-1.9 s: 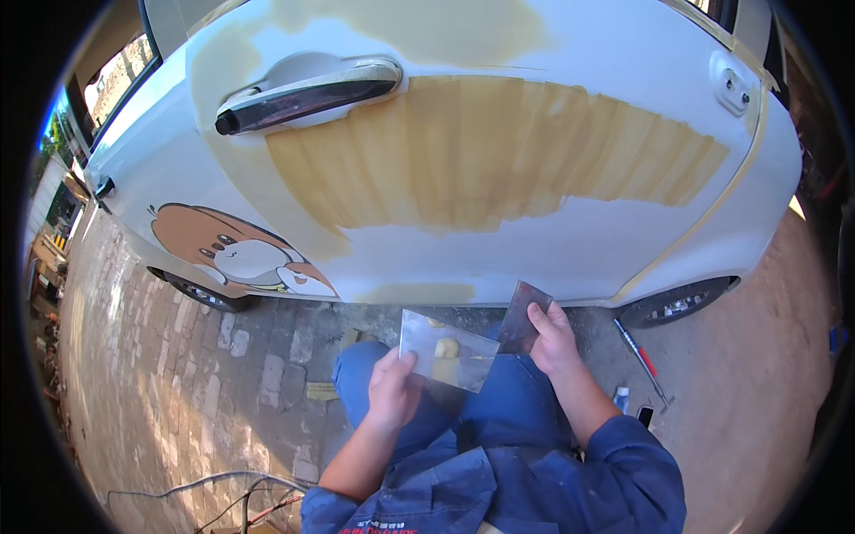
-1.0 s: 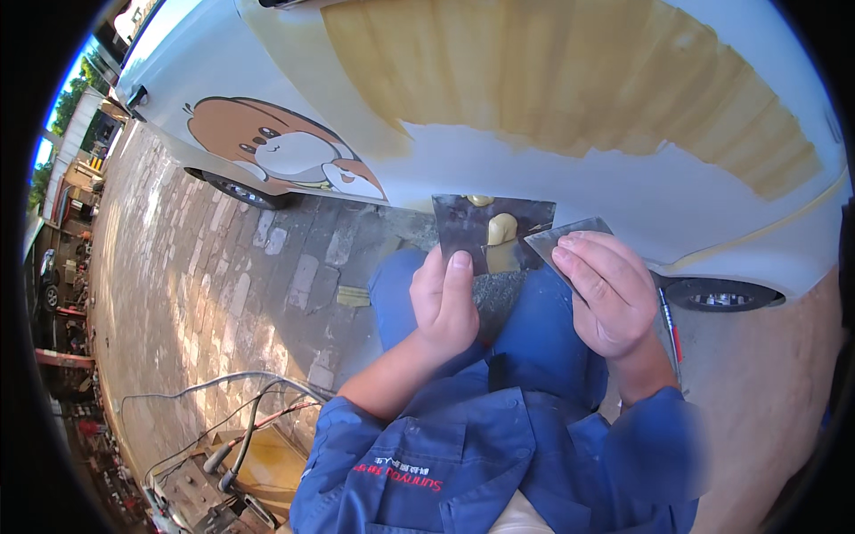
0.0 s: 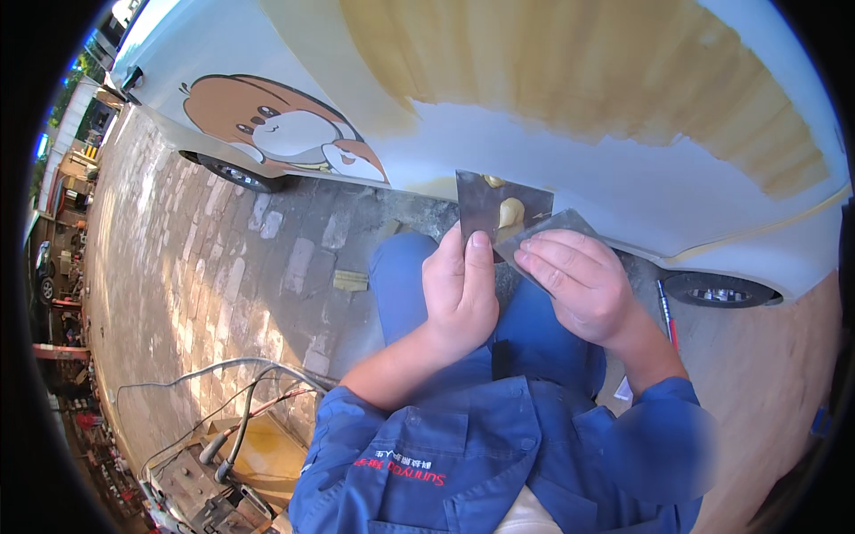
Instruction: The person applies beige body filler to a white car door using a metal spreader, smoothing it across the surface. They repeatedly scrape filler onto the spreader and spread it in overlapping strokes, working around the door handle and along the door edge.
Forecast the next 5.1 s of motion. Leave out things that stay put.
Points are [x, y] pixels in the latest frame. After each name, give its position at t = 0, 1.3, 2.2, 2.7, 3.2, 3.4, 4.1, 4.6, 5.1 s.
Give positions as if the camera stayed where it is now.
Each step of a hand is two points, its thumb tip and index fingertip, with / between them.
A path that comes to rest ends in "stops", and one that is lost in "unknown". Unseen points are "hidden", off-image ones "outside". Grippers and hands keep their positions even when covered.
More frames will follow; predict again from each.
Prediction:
metal plate with beige filler blob: [501, 211] [546, 243] [542, 243] [539, 240] [538, 239] [538, 239] [537, 242] [541, 255] [541, 256]
metal spreader blade: [548, 246] hidden outside outside [658, 7] [649, 24] hidden hidden outside
left hand: [475, 244]/[492, 225] [532, 232]/[544, 239] [523, 228]/[536, 237] [520, 228]/[534, 235] [519, 227]/[530, 235] [520, 228]/[532, 236] [524, 228]/[530, 238] [529, 246]/[533, 256] [526, 242]/[537, 250]

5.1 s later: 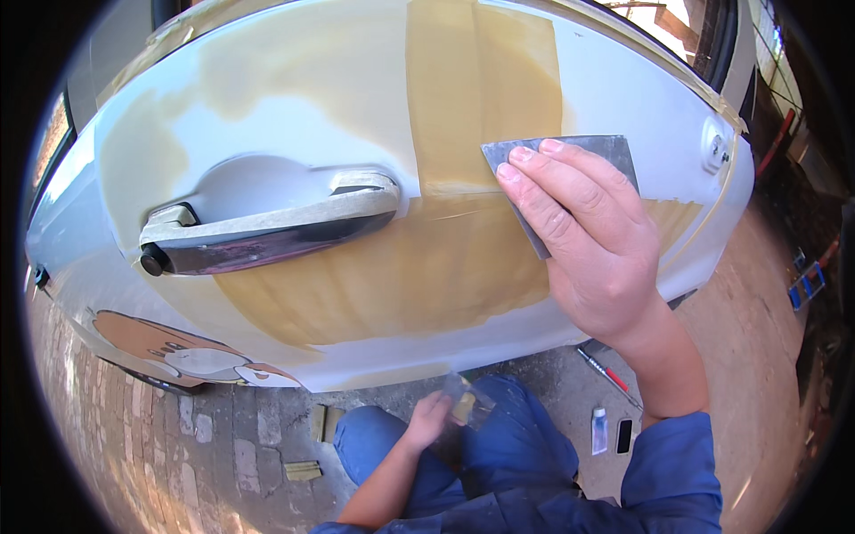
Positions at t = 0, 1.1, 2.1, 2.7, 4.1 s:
metal spreader blade: [558, 180] [589, 81] [645, 110] [632, 156] [636, 125]
right hand: [546, 213]/[518, 177] [618, 112]/[575, 63] [664, 143]/[644, 97] [636, 184]/[612, 146] [647, 151]/[622, 106]

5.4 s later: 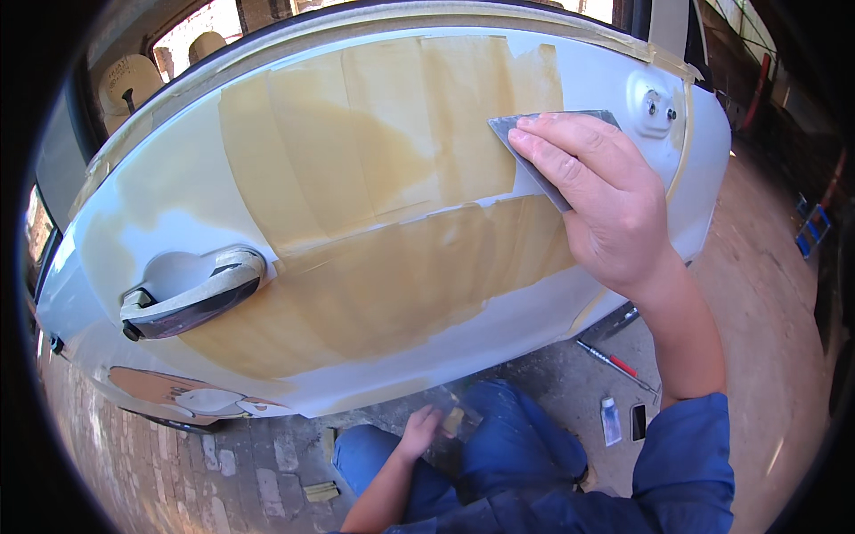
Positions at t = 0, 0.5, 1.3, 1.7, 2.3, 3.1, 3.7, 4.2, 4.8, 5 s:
metal plate with beige filler blob: [457, 417] [451, 415] [454, 419] [452, 420] [475, 424] [510, 457] [478, 446] [471, 445] [465, 449] [457, 454]
metal spreader blade: [553, 147] [563, 234] [578, 129] [581, 203] [576, 301] [540, 332] [442, 116] [401, 146] [407, 271] [352, 228]
left hand: [438, 412]/[446, 415] [434, 410]/[444, 409] [435, 414]/[444, 415] [434, 415]/[444, 415] [443, 427]/[459, 416] [465, 468]/[485, 437] [440, 446]/[457, 427] [434, 446]/[453, 428] [427, 448]/[447, 432] [421, 454]/[440, 436]
right hand: [566, 175]/[524, 136] [548, 256]/[522, 231] [602, 156]/[560, 114] [562, 233]/[550, 203] [595, 299]/[594, 274] [547, 348]/[530, 323] [507, 137]/[437, 106] [466, 173]/[393, 136] [435, 282]/[378, 263] [418, 232]/[337, 210]

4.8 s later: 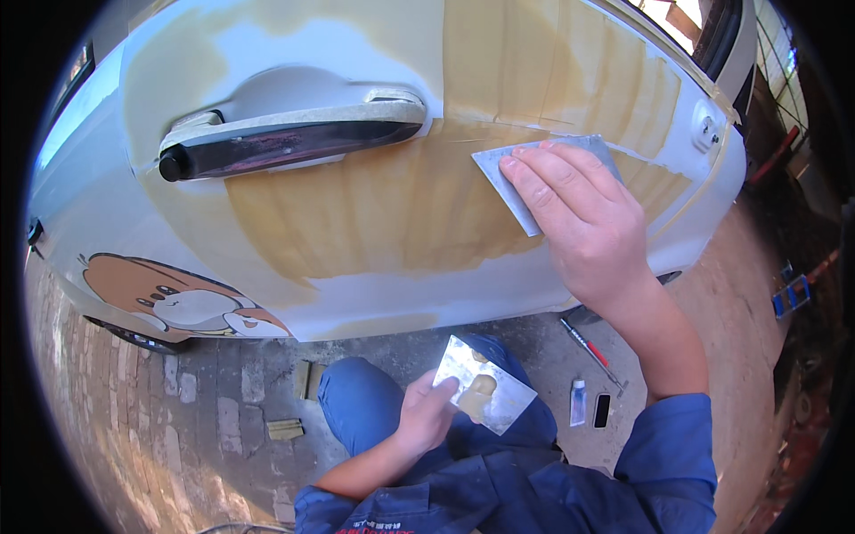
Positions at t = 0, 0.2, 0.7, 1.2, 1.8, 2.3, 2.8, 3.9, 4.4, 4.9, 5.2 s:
metal plate with beige filler blob: [484, 386] [477, 389] [468, 388] [472, 389] [468, 389] [464, 385] [468, 392] [463, 395] [463, 397] [471, 386] [487, 389]
metal spreader blade: [541, 174] [537, 115] [487, 33] [497, 119] [502, 133] [512, 143] [497, 197] [545, 187] [512, 276] [497, 330] [509, 366]
left hand: [447, 380]/[465, 366] [441, 385]/[460, 370] [432, 385]/[449, 371] [439, 389]/[454, 374] [436, 390]/[452, 374] [429, 384]/[448, 372] [433, 391]/[451, 381] [430, 391]/[447, 378] [429, 393]/[447, 380] [443, 387]/[457, 367] [464, 388]/[477, 367]
right hand: [558, 191]/[520, 159] [588, 139]/[538, 95] [534, 49]/[460, 11] [515, 147]/[470, 104] [516, 159]/[473, 118] [513, 168]/[475, 129] [485, 224]/[454, 190] [546, 209]/[519, 171] [506, 295]/[489, 275] [502, 338]/[496, 320] [501, 387]/[503, 356]

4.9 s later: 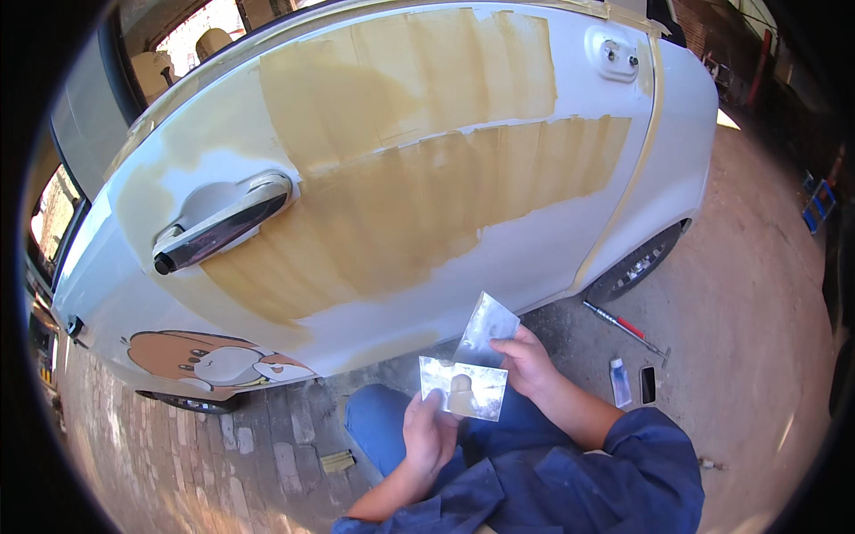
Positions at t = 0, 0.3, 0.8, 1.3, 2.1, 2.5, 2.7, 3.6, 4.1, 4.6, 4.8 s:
metal plate with beige filler blob: [462, 388] [477, 390] [493, 394] [499, 400] [496, 399] [498, 408] [519, 426] [541, 424] [470, 378] [439, 376] [435, 380]
metal spreader blade: [488, 331] [495, 363] [520, 364] [521, 366] [516, 371] [517, 357] [526, 355] [531, 364] [538, 338] [485, 378] [482, 385]
left hand: [433, 394]/[447, 373] [450, 391]/[464, 371] [459, 403]/[473, 385] [463, 406]/[477, 384] [464, 402]/[479, 385] [465, 411]/[480, 392] [488, 417]/[505, 409] [519, 408]/[535, 405] [433, 390]/[452, 373] [414, 401]/[427, 385] [416, 405]/[428, 386]
right hand: [493, 337]/[485, 321] [491, 385]/[486, 355] [510, 390]/[501, 361] [511, 388]/[499, 367] [504, 399]/[495, 371] [513, 376]/[499, 357] [528, 356]/[526, 339] [534, 364]/[515, 366] [547, 323]/[535, 321] [496, 389]/[480, 380] [490, 402]/[472, 392]

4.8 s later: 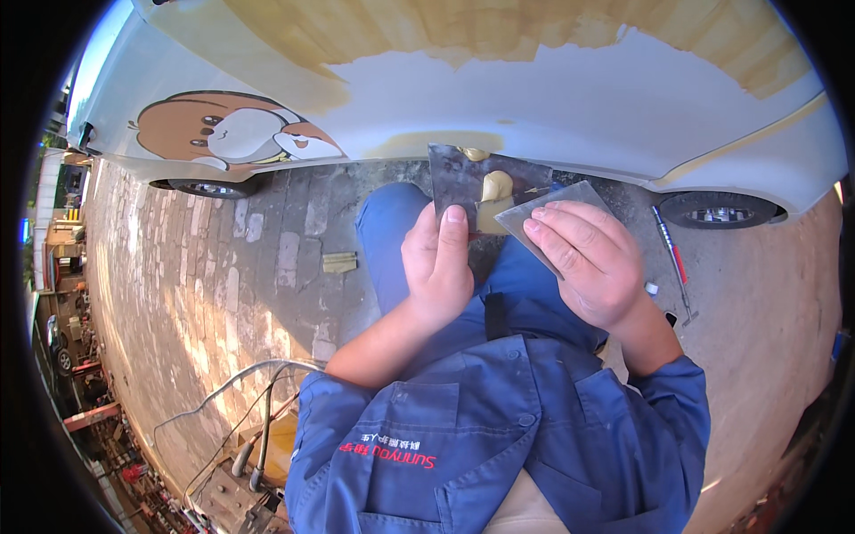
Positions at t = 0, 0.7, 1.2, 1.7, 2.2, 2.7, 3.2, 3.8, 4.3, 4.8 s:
metal plate with beige filler blob: [489, 190] [492, 192] [457, 178] [488, 188] [503, 197] [499, 199] [501, 204] stops
metal spreader blade: [549, 222] [537, 216] [498, 250] hidden hidden hidden hidden hidden hidden hidden
left hand: [451, 214]/[475, 195] [460, 221]/[477, 198] [424, 198]/[443, 184] [474, 185]/[480, 186] [485, 187]/[495, 195] [479, 190]/[489, 199] stops
right hand: [546, 249]/[534, 224] [533, 243]/[521, 216] [514, 262]/[493, 254] unknown

